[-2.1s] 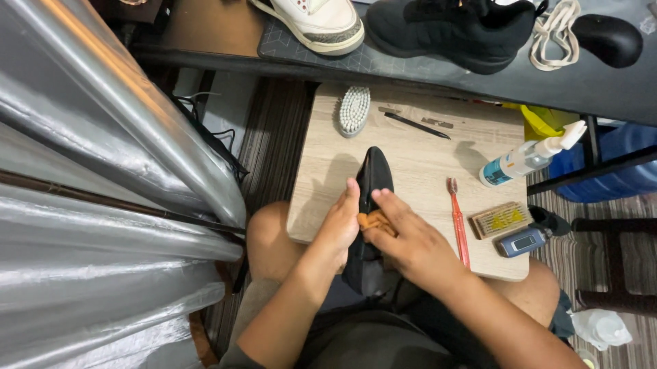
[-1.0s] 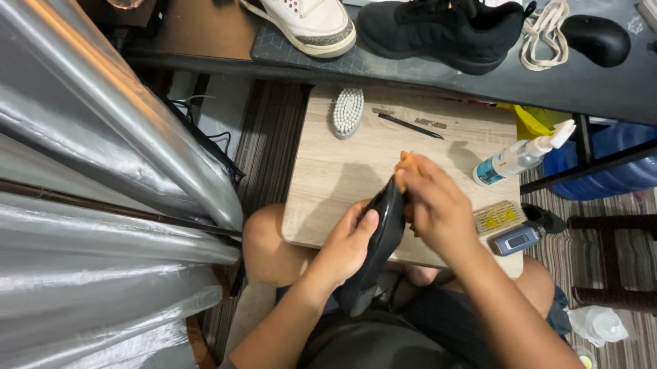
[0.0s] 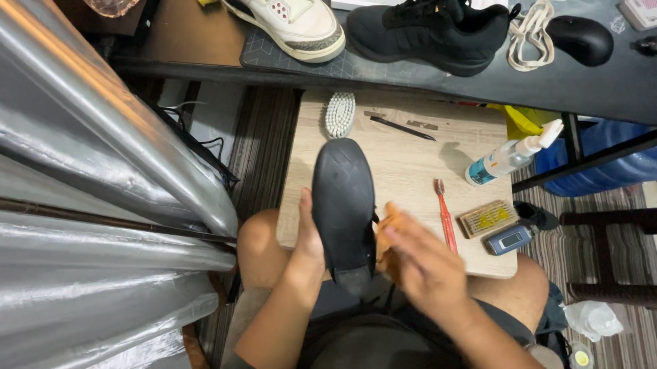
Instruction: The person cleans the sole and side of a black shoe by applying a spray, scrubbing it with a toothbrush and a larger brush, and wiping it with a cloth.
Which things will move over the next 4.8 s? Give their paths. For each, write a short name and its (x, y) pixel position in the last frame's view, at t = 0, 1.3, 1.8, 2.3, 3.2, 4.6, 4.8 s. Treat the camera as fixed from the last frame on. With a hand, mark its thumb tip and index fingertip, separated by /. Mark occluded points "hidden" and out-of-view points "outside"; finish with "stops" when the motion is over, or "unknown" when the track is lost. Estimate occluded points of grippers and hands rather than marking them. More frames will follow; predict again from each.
black leather shoe: (345, 215) (355, 229) (339, 200) (341, 191) (334, 220) stops
orange cloth: (387, 242) (381, 200) (414, 178) (401, 180) stops
clear spray bottle with blue label: (505, 158) (505, 158) (505, 158) (505, 158) (505, 158) (407, 294) (401, 289)
left hand: (303, 191)/(347, 181) (336, 179)/(357, 205) (313, 164)/(342, 168) (301, 180)/(332, 169) (359, 249)/(358, 204) (373, 237)/(359, 201) (372, 237)/(359, 201)
right hand: (405, 244)/(388, 231) (369, 234)/(347, 214) (428, 166)/(426, 147) (358, 246)/(386, 196) (392, 239)/(384, 195) (397, 271)/(392, 243) (392, 263)/(386, 239)

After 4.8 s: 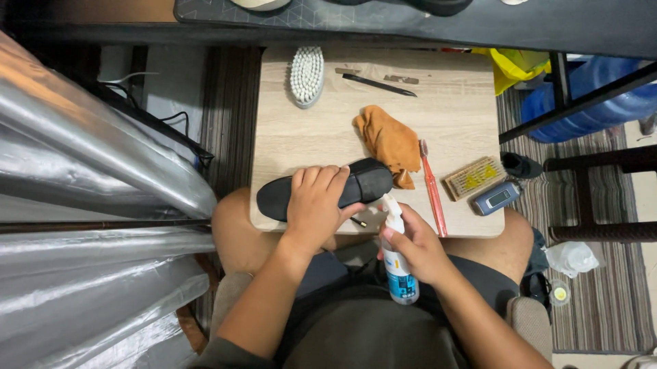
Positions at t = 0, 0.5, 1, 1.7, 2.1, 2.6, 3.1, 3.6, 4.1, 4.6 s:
clear spray bottle with blue label: (398, 257) (413, 248) (494, 110) stops
red toothbrush: (432, 188) (432, 188) (432, 188) (437, 178) (446, 190) (406, 202) (389, 192) (390, 194) (377, 205) (398, 212)
right hand: (387, 232)/(379, 206) (404, 226)/(398, 198) (503, 99)/(545, 66) (426, 219)/(429, 198) (445, 223)/(452, 195) (419, 229)/(414, 207) (395, 226)/(391, 195) (394, 232)/(392, 198) (388, 239)/(380, 208) (412, 243)/(401, 216)

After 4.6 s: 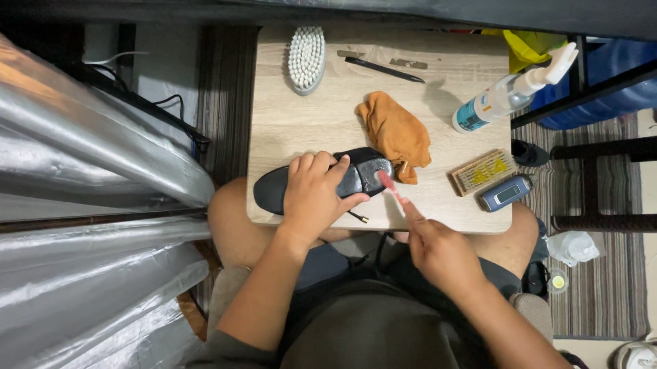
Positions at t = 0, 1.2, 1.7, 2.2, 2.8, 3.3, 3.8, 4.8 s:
black leather shoe: (323, 181) (317, 193) (317, 193) (316, 195) (310, 195) (312, 200) (312, 202) (307, 206)
orange cloth: (395, 132) (395, 132) (387, 106) (377, 106) stops
red toothbrush: (400, 201) (438, 114) (432, 137) stops
wooden scrub brush: (483, 171) (483, 171) (483, 171) (467, 176) (425, 186) (361, 181) (359, 188) (355, 193)
left hand: (364, 199)/(347, 161) (356, 210)/(336, 170) (357, 208)/(339, 170) (358, 210)/(336, 172) (356, 210)/(332, 172) (350, 212)/(334, 173) (353, 214)/(353, 174) (348, 219)/(346, 179)
right hand: (413, 232)/(403, 204) (434, 159)/(435, 126) (386, 141)/(385, 111) (483, 186)/(464, 155) (436, 214)/(455, 171) (361, 210)/(367, 186) (479, 186)/(540, 170) outside

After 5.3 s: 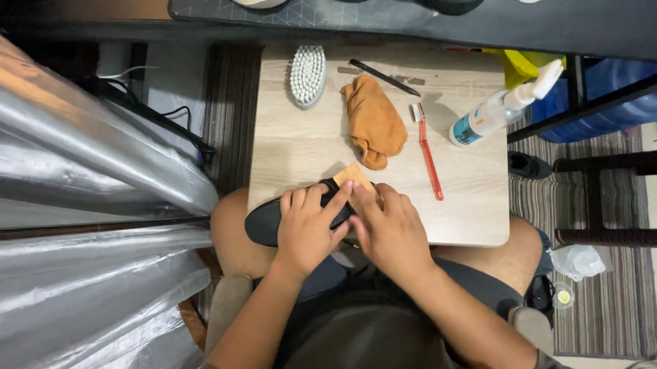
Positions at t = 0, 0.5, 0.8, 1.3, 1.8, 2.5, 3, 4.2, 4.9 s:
wooden scrub brush: (358, 188) (373, 198) (367, 191) (354, 173) (365, 185) (357, 176) (370, 199) (385, 204) (368, 187)
left hand: (352, 220)/(350, 182) (354, 224)/(339, 193) stops
right hand: (355, 216)/(357, 184) (362, 220)/(373, 193) (358, 216)/(363, 187) (346, 195)/(351, 169) (356, 209)/(360, 182) (347, 199)/(353, 172) (362, 223)/(366, 196) (375, 229)/(382, 200) (358, 212)/(366, 183)

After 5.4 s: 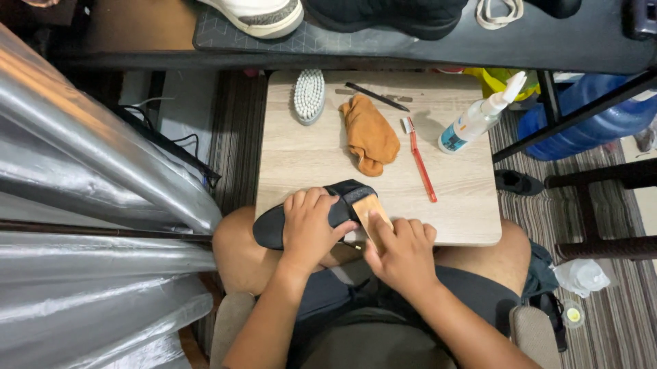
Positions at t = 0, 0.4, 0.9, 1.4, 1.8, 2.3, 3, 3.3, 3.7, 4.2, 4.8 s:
wooden scrub brush: (374, 218) (367, 206) (358, 189) (362, 199) (372, 222) (353, 191) (355, 193) (359, 211) (352, 201) (347, 187) (361, 187)
left hand: (353, 229)/(336, 200) (351, 227)/(336, 201) (346, 227)/(335, 201) (347, 226)/(334, 200) (348, 226)/(334, 199) (344, 225)/(332, 200) (344, 226)/(333, 200) (344, 228)/(333, 200) (341, 229)/(331, 205) (339, 226)/(331, 203) (347, 226)/(334, 201)
right hand: (367, 242)/(372, 217) (360, 230)/(365, 205) (352, 211)/(357, 185) (357, 220)/(360, 194) (366, 248)/(370, 221) (349, 214)/(352, 188) (351, 214)/(353, 191) (354, 235)/(357, 210) (347, 225)/(349, 200) (343, 208)/(344, 184) (356, 209)/(360, 184)

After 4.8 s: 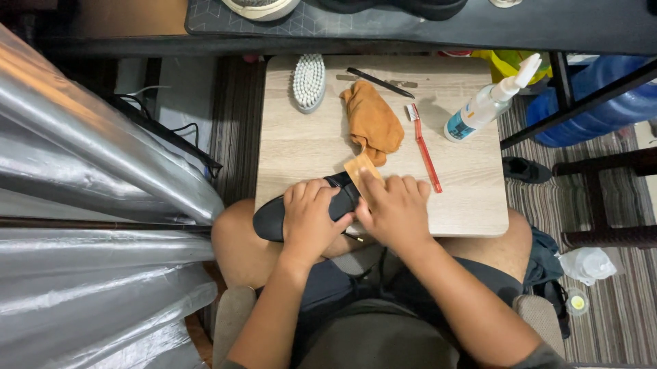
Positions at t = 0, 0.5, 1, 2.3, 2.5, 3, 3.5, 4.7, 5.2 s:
wooden scrub brush: (365, 177) (386, 207) (379, 197) (352, 182) (367, 215) (357, 193) (352, 176) (380, 194) (384, 200)
right hand: (360, 200)/(364, 174) (379, 229)/(384, 202) (373, 221)/(378, 194) (348, 206)/(350, 181) (364, 239)/(365, 213) (352, 219)/(355, 193) (346, 196)/(349, 171) (372, 218)/(380, 189) (378, 225)/(384, 196)

